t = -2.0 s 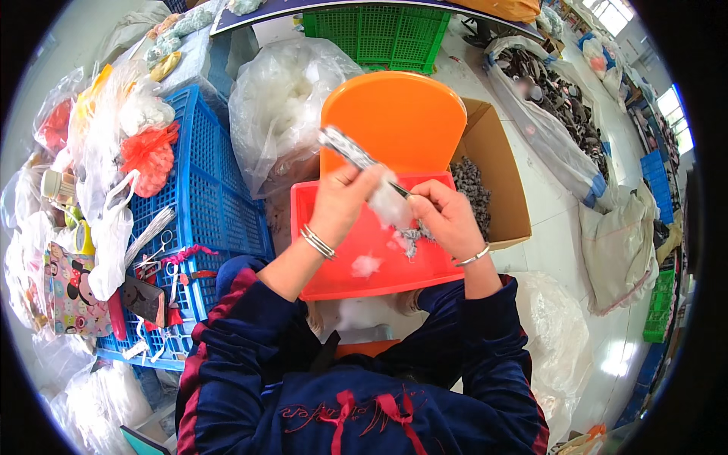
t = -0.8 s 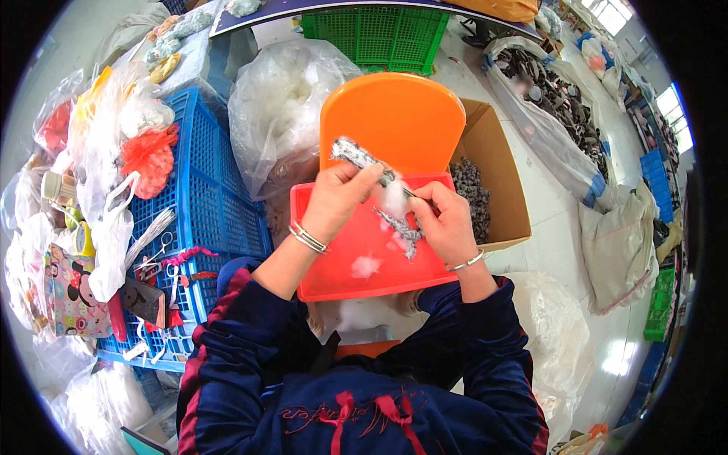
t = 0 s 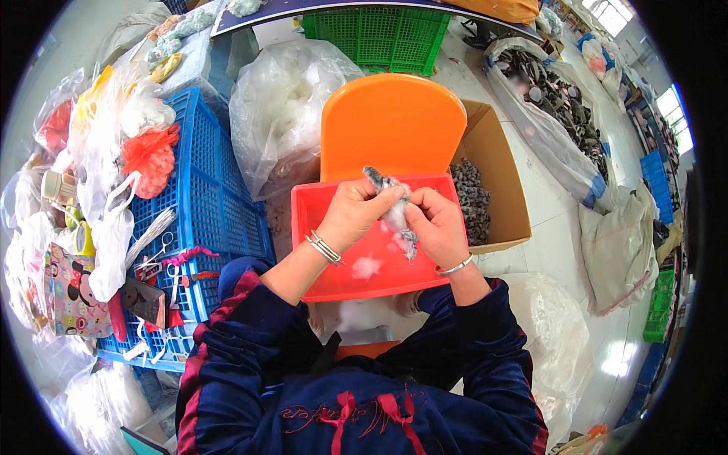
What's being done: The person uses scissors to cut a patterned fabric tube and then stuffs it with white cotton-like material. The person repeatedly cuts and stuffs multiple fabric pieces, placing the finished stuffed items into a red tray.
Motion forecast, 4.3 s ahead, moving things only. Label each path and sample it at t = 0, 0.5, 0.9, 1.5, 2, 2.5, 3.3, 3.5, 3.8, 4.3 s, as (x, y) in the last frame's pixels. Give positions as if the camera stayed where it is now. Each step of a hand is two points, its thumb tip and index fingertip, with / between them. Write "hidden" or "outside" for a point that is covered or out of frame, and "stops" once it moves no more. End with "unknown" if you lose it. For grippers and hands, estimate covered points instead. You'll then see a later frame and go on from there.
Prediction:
metal tweezers: (429, 175) (439, 164) (458, 157) (477, 154) (505, 155) (493, 154) (495, 155) (503, 158) (503, 161) (434, 168)
grey patterned fabric tube: (384, 185) (393, 199) (423, 196) (434, 196) (451, 199) (443, 199) (444, 194) (442, 186) (440, 189) hidden
small white cotton tuft: (396, 213) (385, 236) (388, 244) (389, 255) stops
left hand: (395, 191)/(402, 194) (400, 204)/(401, 219) (408, 220)/(404, 236) (421, 226)/(420, 220) (410, 225)/(408, 241) (419, 215)/(418, 237) (420, 207)/(424, 211) (407, 197)/(406, 198) (406, 201)/(409, 199) (370, 169)/(375, 161)
right hand: (404, 210)/(406, 212) (430, 192)/(426, 193) (439, 178)/(438, 185) (455, 172)/(454, 177) (482, 167)/(480, 174) (470, 169)/(468, 175) (472, 168)/(469, 173) (478, 169)/(475, 174) (481, 167)/(478, 172) (432, 186)/(438, 184)

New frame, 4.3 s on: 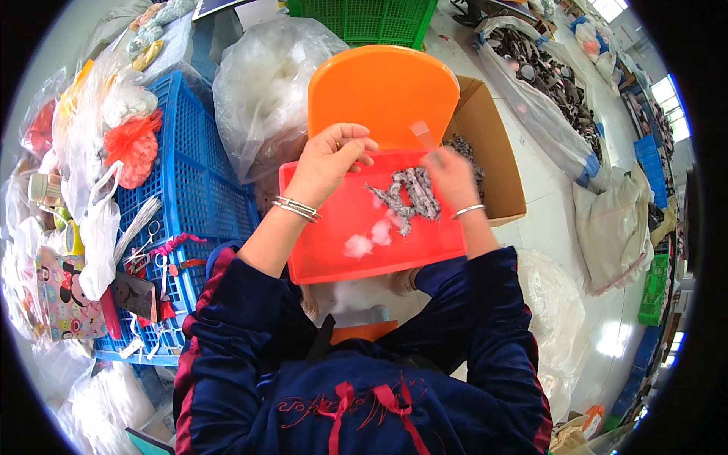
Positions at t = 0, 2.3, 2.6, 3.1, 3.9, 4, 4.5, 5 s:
metal tweezers: (427, 142) (436, 136) (417, 146) (409, 147) (396, 169) (397, 169) (400, 171) (401, 175)
grey patterned fabric tube: hidden (368, 142) (369, 138) (367, 141) (348, 136) (348, 135) (351, 133) (355, 143)
left hand: (359, 143)/(365, 134) (383, 162)/(397, 169) (385, 165)/(401, 162) (384, 162)/(388, 170) (367, 155)/(370, 163) (367, 155)/(372, 163) (367, 159)/(373, 160) (370, 161)/(371, 167)
right hand: (425, 160)/(431, 158) (420, 160)/(409, 166) (410, 168)/(397, 173) (411, 170)/(410, 174) (415, 185)/(416, 184) (416, 184)/(417, 185) (420, 184)/(424, 186) (422, 187)/(427, 189)

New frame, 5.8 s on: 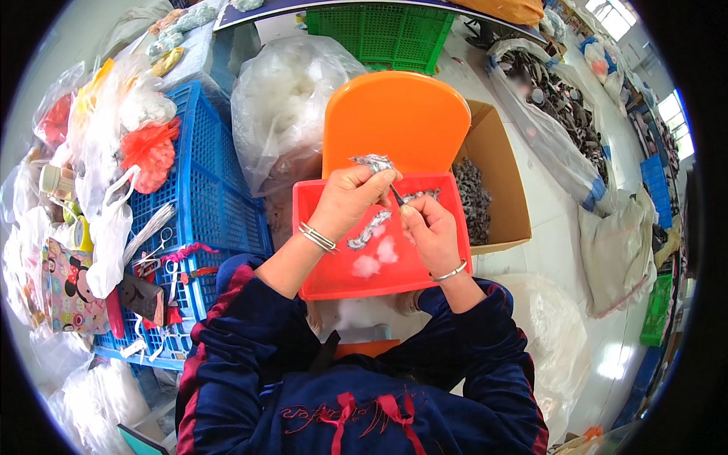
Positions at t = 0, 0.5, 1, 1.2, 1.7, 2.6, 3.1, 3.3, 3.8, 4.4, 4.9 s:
metal tweezers: (397, 196) (397, 191) (401, 194) (396, 238) (411, 232) (430, 206) (428, 189) (428, 183) (415, 195) stops
grey patterned fabric tube: (374, 164) (366, 143) (359, 157) (333, 135) (337, 141) (373, 160) (373, 169) (356, 153) (367, 160) (388, 178) (372, 166)
small white cotton tuft: (365, 266) (365, 266) (365, 266) (365, 266) (388, 238) (411, 198) (411, 196) (398, 178) (402, 194) (411, 202) (395, 189)
left hand: (390, 178)/(396, 183) (375, 167)/(383, 174) (380, 166)/(382, 178) (359, 142)/(360, 155) (360, 151)/(364, 161) (397, 180)/(400, 186) (397, 180)/(400, 192) (383, 168)/(386, 179) (394, 180)/(400, 187) (403, 187)/(402, 197) (386, 172)/(387, 182)
right hand: (405, 209)/(405, 218) (408, 204)/(409, 209) (413, 207)/(414, 211) (403, 243)/(406, 239) (423, 235)/(429, 236) (434, 212)/(438, 214) (422, 208)/(423, 207) (437, 200)/(441, 196) (421, 204)/(427, 203) (417, 205)/(421, 208) (426, 213)/(428, 213)

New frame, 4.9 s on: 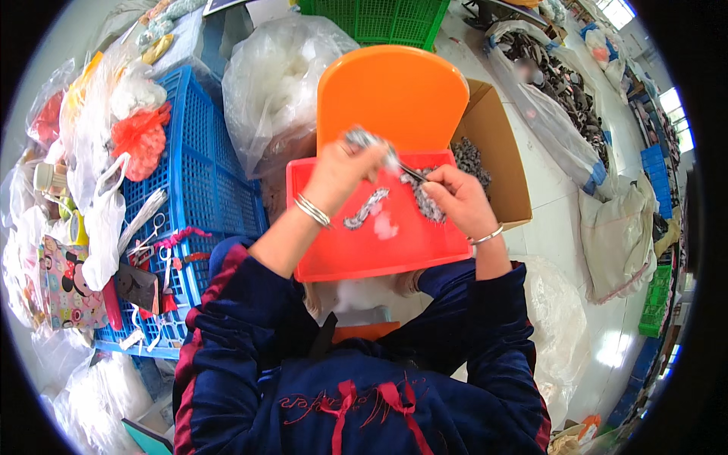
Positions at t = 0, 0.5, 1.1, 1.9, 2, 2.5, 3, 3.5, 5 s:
metal tweezers: (414, 174) (398, 220) (414, 182) (418, 182) (418, 181) (415, 178) hidden hidden (438, 136)
grey patterned fabric tube: (367, 142) (349, 133) (365, 139) (380, 154) (378, 152) (381, 148) (392, 160) (391, 162) (365, 121)
small white cotton tuft: (386, 227) (385, 228) (389, 184) (402, 188) (401, 187) (398, 183) (402, 189) (396, 195) (379, 173)
small white cotton tuft: (391, 164) (372, 156) hidden hidden hidden hidden hidden hidden hidden
left hand: (382, 147)/(383, 158) (365, 138)/(362, 156) (380, 150)/(381, 165) (398, 165)/(401, 168) (392, 158)/(397, 159) (385, 150)/(389, 157) (386, 154)/(391, 155) (400, 166)/(403, 176) (375, 145)/(394, 151)
right hand: (425, 190)/(426, 191) (406, 221)/(413, 218) (428, 192)/(435, 195) (422, 192)/(427, 193) (421, 192)/(426, 193) (417, 190)/(422, 190) (418, 190)/(421, 190) (408, 189)/(411, 194) (439, 160)/(438, 159)

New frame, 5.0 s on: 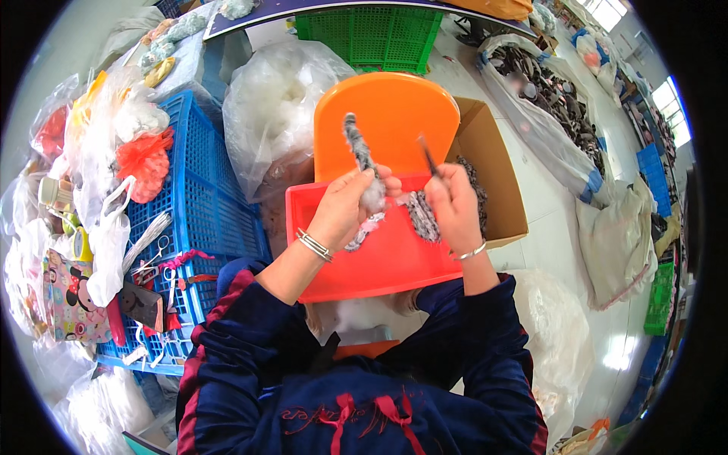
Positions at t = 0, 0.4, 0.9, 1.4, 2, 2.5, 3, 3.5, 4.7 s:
metal tweezers: (430, 159) (393, 192) (391, 196) (396, 197) (402, 198) (421, 172) (420, 174) (433, 172) (497, 170)
grey patterned fabric tube: (359, 148) (338, 138) (343, 137) (337, 156) (344, 168) (356, 177) (361, 179) (369, 176) hidden
small white cotton tuft: (373, 198) (366, 179) (371, 187) (383, 197) (386, 198) hidden hidden hidden hidden
left hand: (369, 171)/(388, 176) (352, 157)/(371, 157) (355, 161)/(376, 163) (371, 173)/(390, 179) (368, 169)/(372, 175) (381, 179)/(383, 178) (385, 179)/(386, 181) (381, 177)/(380, 178) (290, 128)/(292, 133)
right hand: (431, 183)/(430, 181) (399, 204)/(404, 199) (395, 206)/(400, 202) (390, 208)/(392, 208) (409, 209)/(413, 209) (402, 197)/(402, 190) (398, 194)/(402, 182) (410, 194)/(411, 186) (482, 179)/(476, 182)

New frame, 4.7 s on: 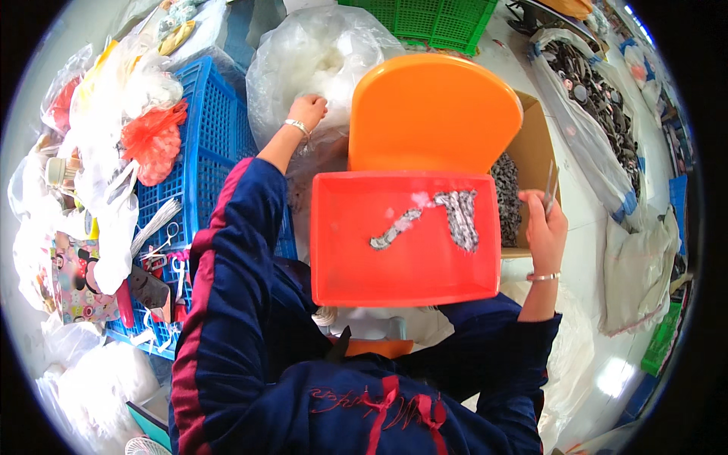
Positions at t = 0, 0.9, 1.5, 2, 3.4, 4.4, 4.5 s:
metal tweezers: (551, 189) (544, 193) (520, 184) (395, 214) (448, 200) hidden hidden
grey patterned fabric tube: (395, 230) (395, 230) (395, 230) (395, 230) (425, 222) (428, 230) (427, 218)
large white cotton clump: hidden hidden (310, 38) (400, 179) (391, 292) stops
left hand: (323, 100)/(325, 105) (319, 105)/(311, 93) (285, 37)/(280, 35) (336, 164)/(344, 138) (416, 223)/(415, 205) (410, 232)/(405, 240) (408, 225)/(402, 235)
right hand: (533, 196)/(525, 196) (521, 198)/(515, 198) (502, 200)/(496, 204) (402, 226)/(405, 214) (445, 235)/(449, 230) (473, 196)/(472, 192) (481, 192)/(480, 189)

